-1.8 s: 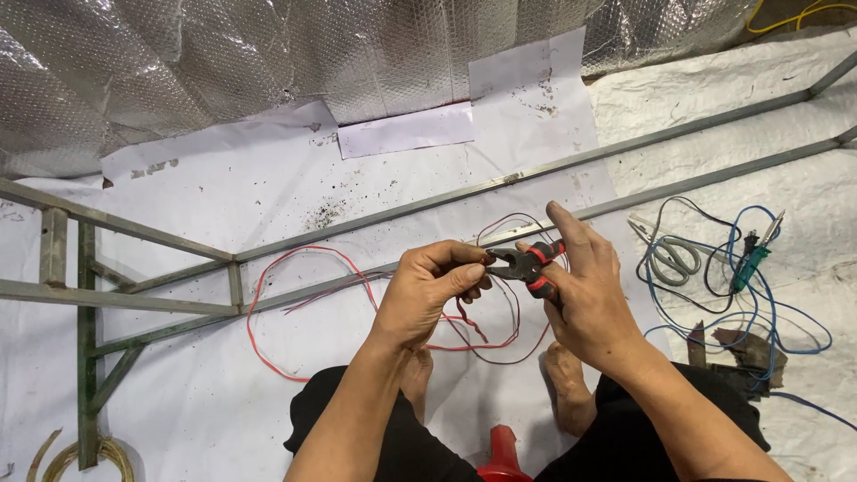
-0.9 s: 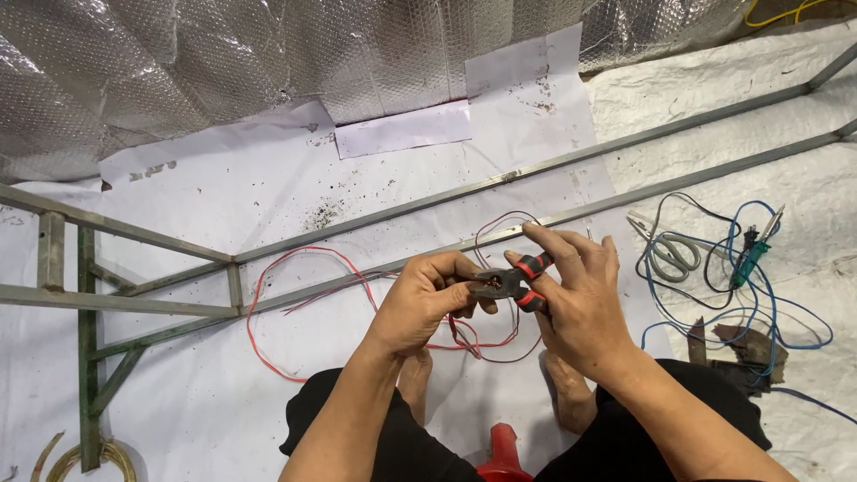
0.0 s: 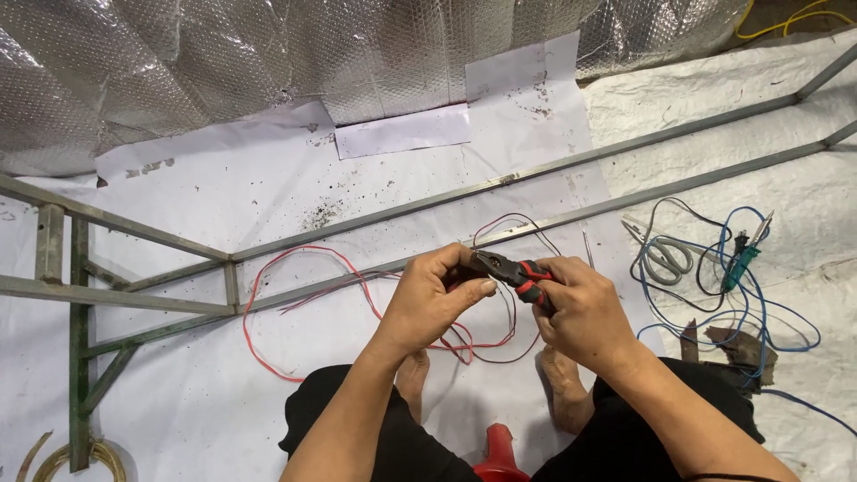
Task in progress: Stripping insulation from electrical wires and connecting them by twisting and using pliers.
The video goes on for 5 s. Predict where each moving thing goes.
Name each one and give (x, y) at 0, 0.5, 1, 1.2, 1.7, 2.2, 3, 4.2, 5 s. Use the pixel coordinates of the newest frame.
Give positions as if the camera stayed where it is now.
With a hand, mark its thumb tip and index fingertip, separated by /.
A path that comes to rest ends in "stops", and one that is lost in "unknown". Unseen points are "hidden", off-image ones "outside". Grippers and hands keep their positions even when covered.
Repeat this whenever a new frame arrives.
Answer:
red and black pliers: (520, 276) (518, 274) (526, 296) (528, 296) (524, 285) (526, 272) (533, 277) (539, 272) (566, 263)
long red wire: (370, 300) (370, 296) (375, 294) (375, 295) (367, 300) (374, 294) (374, 298) (379, 308) (381, 316)
left hand: (492, 285)/(487, 275) (489, 277)/(490, 282) (504, 300)/(500, 312) (506, 299)/(504, 306) (495, 280)/(497, 285) (499, 271)/(500, 275) (522, 284)/(509, 279) (532, 269)/(523, 275) (536, 266)/(547, 265)
right hand: (537, 297)/(536, 297) (532, 287)/(527, 277) (544, 294)/(516, 274) (542, 293)/(531, 293) (541, 297)/(543, 302) (536, 292)/(525, 272) (547, 294)/(546, 300) (538, 299)/(523, 293) (546, 291)/(529, 249)

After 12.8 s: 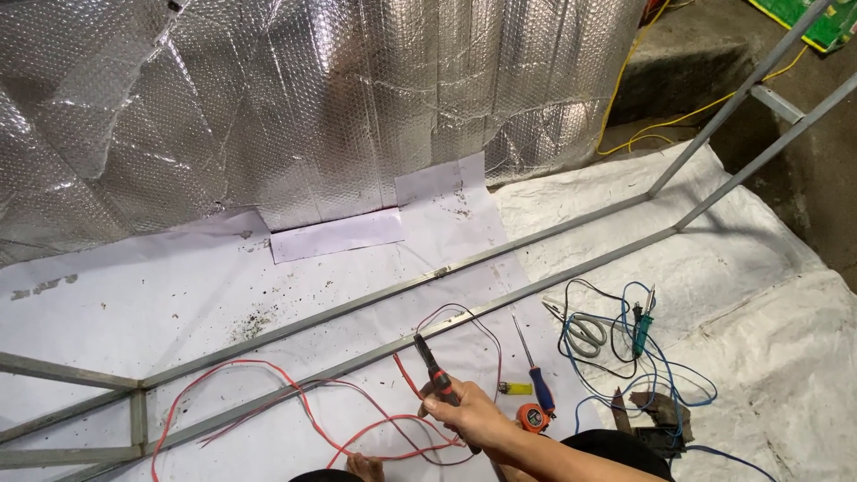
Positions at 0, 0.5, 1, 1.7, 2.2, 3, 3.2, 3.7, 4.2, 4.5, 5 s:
red and black pliers: (441, 383) (441, 379) (438, 378) (438, 379) (443, 373) (478, 351) (507, 335) (519, 340) (517, 338) (519, 338) (505, 343)
right hand: (422, 400)/(426, 410) (424, 396)/(427, 408) (419, 396)/(423, 410) (421, 396)/(424, 409) (428, 389)/(425, 393) (454, 365)/(447, 350) (478, 349)/(465, 340) (483, 352)/(491, 320) (478, 347)/(490, 315) (477, 347)/(492, 314) (469, 354)/(474, 347)

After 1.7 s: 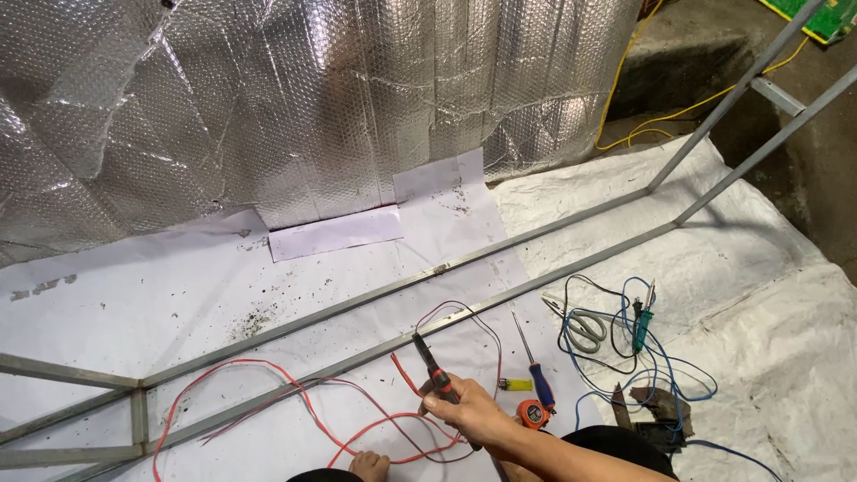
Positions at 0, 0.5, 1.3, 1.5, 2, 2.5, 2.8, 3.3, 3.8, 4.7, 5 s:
red and black pliers: (439, 380) (444, 374) (479, 352) (508, 337) (520, 342) (518, 339) (520, 340) (506, 345) (495, 342) (512, 336) (519, 341)
long red wire: (311, 415) (313, 413) (310, 415) (308, 421) (310, 424) (307, 424) (304, 426) (306, 425) (316, 423) (303, 429) (295, 437)
left hand: (392, 469)/(387, 461) (396, 469)/(387, 467) (443, 334)/(450, 330) (451, 342)/(459, 339) (481, 369)/(486, 369) (471, 355)/(474, 364) (465, 348)/(470, 356) (463, 350)/(466, 351) (457, 352)/(456, 358) (482, 379)/(471, 383) (475, 379)/(477, 387)
right hand: (422, 398)/(425, 411) (429, 391)/(426, 394) (455, 366)/(448, 351) (479, 350)/(466, 342) (484, 354)/(492, 321) (479, 349)/(491, 316) (478, 349)/(493, 316) (470, 356)/(475, 348) (462, 355)/(466, 349) (480, 358)/(486, 334) (487, 364)/(493, 336)

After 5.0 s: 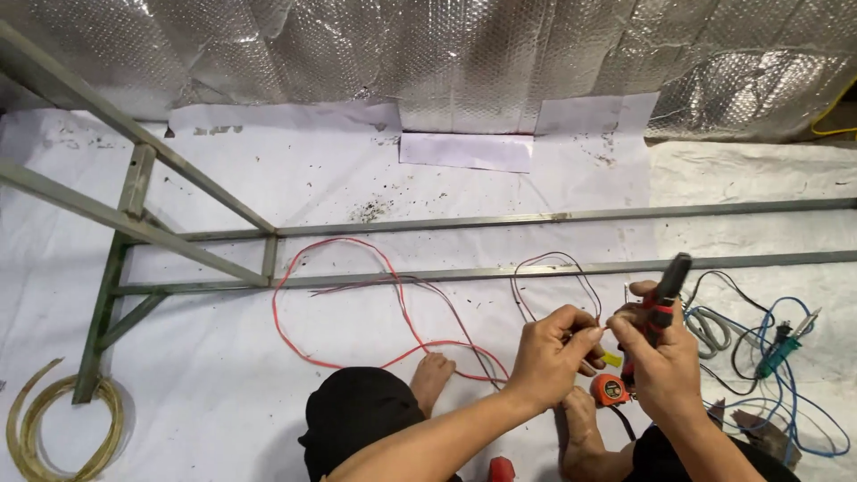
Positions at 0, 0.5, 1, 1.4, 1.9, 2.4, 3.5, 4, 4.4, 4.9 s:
red and black pliers: (660, 311) (629, 304) (552, 297) (540, 296) (552, 262) (604, 291) (607, 294) (644, 277) (655, 270) (644, 273)
long red wire: (406, 316) (393, 318) (420, 254) (437, 249) (431, 243) (456, 302) (471, 302) (469, 302) (469, 301) (456, 301)
left hand: (601, 330)/(598, 338) (573, 312)/(579, 313) (442, 275)/(437, 279) (446, 282)/(444, 298) (455, 268)/(456, 291) (549, 277)/(534, 306) (553, 251)/(554, 276) (573, 269)/(574, 285) (579, 275)/(586, 283) (562, 266)/(564, 275)
right hand: (613, 321)/(628, 296) (609, 305)/(598, 303) (550, 316)/(539, 307) (533, 311)/(524, 303) (539, 279)/(544, 275) (566, 293)/(562, 275) (598, 285)/(589, 283) (605, 273)/(604, 267) (610, 267)/(610, 267) (603, 274)/(613, 245)

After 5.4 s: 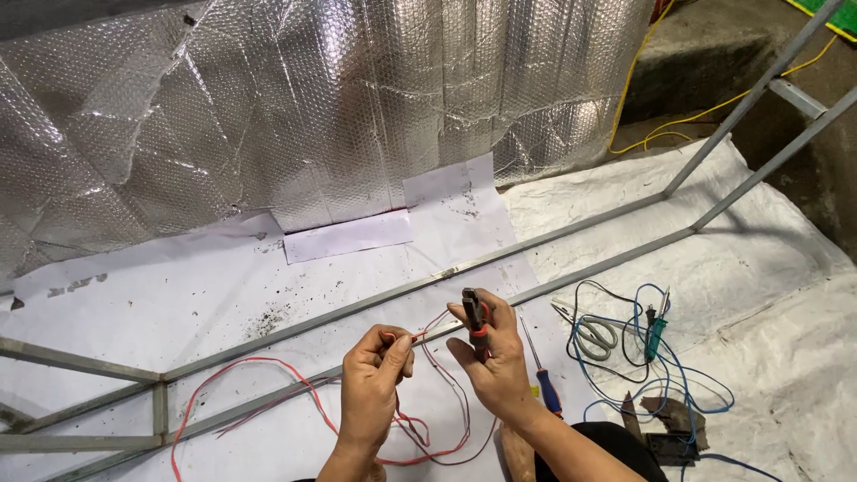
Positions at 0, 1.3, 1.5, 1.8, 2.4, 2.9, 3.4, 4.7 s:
red and black pliers: (478, 329) (450, 360) (448, 368) (449, 373) (446, 375) (443, 373) (450, 387) (455, 391)
left hand: (406, 338)/(411, 347) (421, 358)/(431, 358) (421, 367)/(432, 366) (419, 372)/(430, 372) (417, 376)/(427, 377) (418, 373)/(423, 381) (425, 392)/(433, 403) (429, 399)/(434, 404)
right hand: (450, 340)/(450, 306) (443, 371)/(431, 351) (446, 372)/(426, 347) (451, 373)/(445, 375) (446, 371)/(444, 381) (446, 371)/(428, 351) (456, 368)/(443, 372) (457, 373)/(453, 383)

